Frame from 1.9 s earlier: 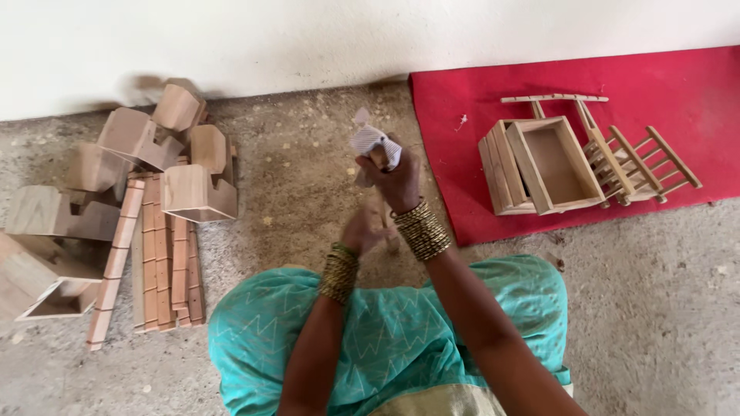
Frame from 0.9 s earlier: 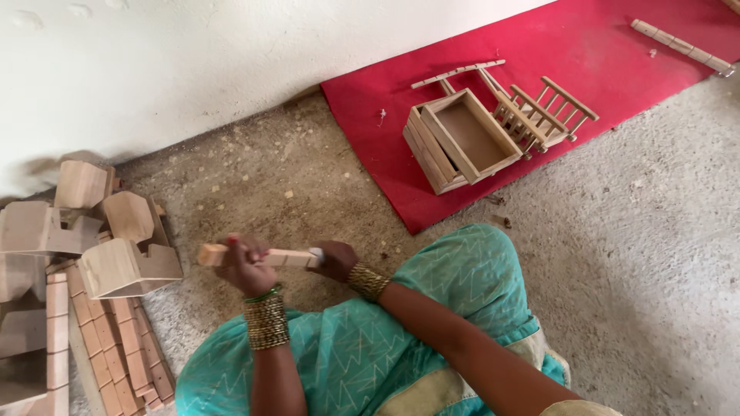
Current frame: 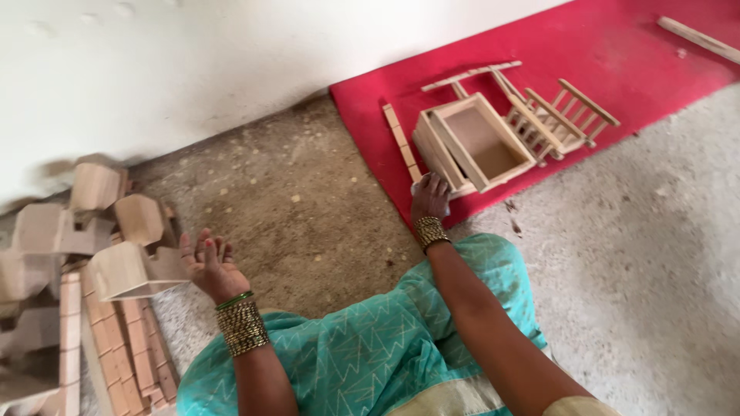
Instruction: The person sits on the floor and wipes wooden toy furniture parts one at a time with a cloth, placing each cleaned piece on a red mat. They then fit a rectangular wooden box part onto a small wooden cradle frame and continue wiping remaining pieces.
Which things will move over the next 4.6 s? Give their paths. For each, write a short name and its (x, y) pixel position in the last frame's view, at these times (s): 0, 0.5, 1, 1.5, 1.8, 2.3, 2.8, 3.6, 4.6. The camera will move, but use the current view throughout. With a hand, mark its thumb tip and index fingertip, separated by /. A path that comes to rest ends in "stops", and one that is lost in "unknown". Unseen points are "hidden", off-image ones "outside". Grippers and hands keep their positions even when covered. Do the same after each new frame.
pale striped cloth: (419, 185) (443, 169) (435, 176) (429, 178) (350, 216) (336, 213) (339, 211) (353, 214) (356, 221)
notched hollow wooden toy body: (141, 251) (141, 251) (147, 245) (284, 210) (304, 214) (310, 216) (308, 222) (313, 217) (335, 209)
left hand: (208, 238)/(184, 233) (136, 267)/(125, 274) (179, 237)/(94, 256) (264, 211)/(229, 218) (294, 221)/(262, 222) (303, 221)/(277, 220) (270, 224)/(271, 225) (277, 222)/(274, 219) (323, 212)/(326, 199)
right hand: (416, 177)/(432, 165) (425, 176)/(438, 176) (425, 159)/(438, 164) (446, 147)/(441, 155) (356, 192)/(364, 191) (323, 208)/(329, 209) (330, 210)/(342, 193) (366, 189)/(357, 176) (357, 209)/(354, 202)

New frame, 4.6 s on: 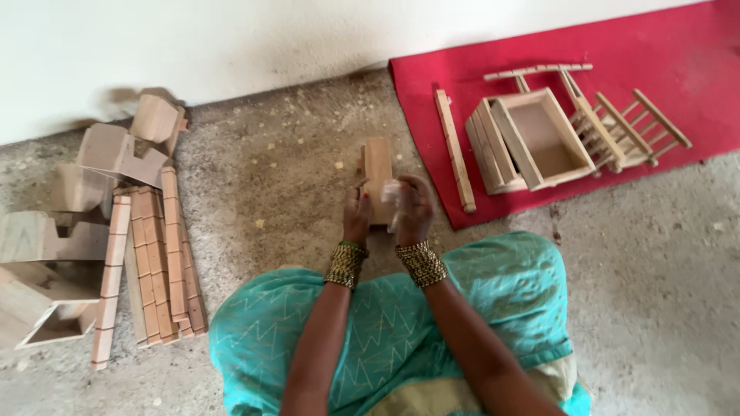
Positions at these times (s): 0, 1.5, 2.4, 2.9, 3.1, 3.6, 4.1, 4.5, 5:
pale striped cloth: (394, 199) (413, 169) (358, 205) (394, 196) (427, 203) (429, 162) (415, 171) (426, 193) (381, 226)
notched hollow wooden toy body: (376, 183) (394, 179) (392, 223) (388, 216) (385, 213) (383, 207) (374, 205) (378, 205) (347, 182)
left hand: (362, 184)/(366, 172) (354, 197)/(362, 189) (341, 214)/(326, 210) (349, 200)/(352, 227) (348, 196)/(351, 225) (342, 201)/(353, 198) (326, 207)/(343, 206) (331, 208)/(346, 205) (342, 202)/(348, 193)
right hand: (397, 187)/(395, 179) (404, 157)/(400, 169) (346, 207)/(337, 200) (392, 209)/(384, 196) (424, 203)/(418, 197) (417, 166)/(430, 153) (426, 151)/(421, 156) (422, 181)/(429, 177) (377, 211)/(377, 210)

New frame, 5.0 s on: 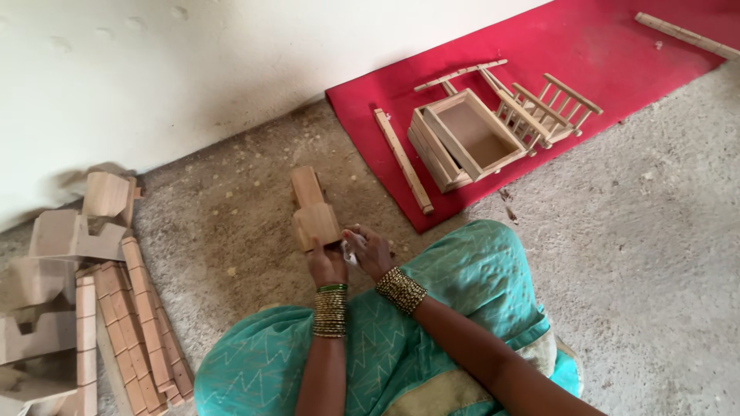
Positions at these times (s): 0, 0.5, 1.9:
pale striped cloth: (353, 246) (347, 235) (386, 164)
notched hollow wooden toy body: (312, 211) (317, 210) (380, 81)
left hand: (310, 232)/(316, 221) (325, 231)/(333, 229) (343, 218)/(352, 212)
right hand: (345, 233)/(346, 231) (323, 217)/(331, 214) (374, 132)/(381, 112)

